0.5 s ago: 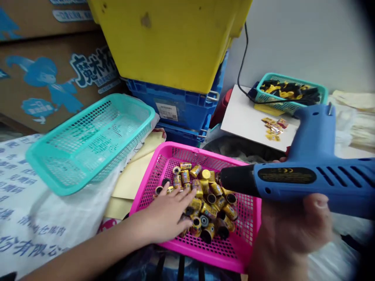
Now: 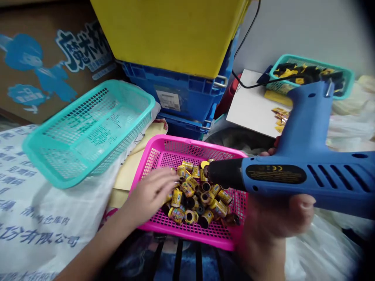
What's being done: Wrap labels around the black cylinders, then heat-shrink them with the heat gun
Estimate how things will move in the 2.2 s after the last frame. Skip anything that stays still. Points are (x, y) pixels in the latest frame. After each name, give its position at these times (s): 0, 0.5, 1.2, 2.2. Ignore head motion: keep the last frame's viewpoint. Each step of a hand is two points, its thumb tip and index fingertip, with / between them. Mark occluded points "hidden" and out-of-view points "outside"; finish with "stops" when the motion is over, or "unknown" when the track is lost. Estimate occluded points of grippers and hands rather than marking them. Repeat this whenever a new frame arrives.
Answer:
blue heat gun: (302, 165) (308, 172) (337, 184) (333, 196)
pink plastic basket: (190, 191) (192, 192) (192, 185) (199, 189)
pile of yellow-labeled black cylinders: (195, 195) (192, 195) (208, 195) (198, 202)
left hand: (172, 186)/(178, 180) (155, 168)/(154, 160) (211, 205)/(211, 187) (162, 170)/(160, 158)
right hand: (301, 190)/(298, 152) (306, 200)/(299, 158) (322, 205)/(330, 177) (340, 228)/(318, 182)

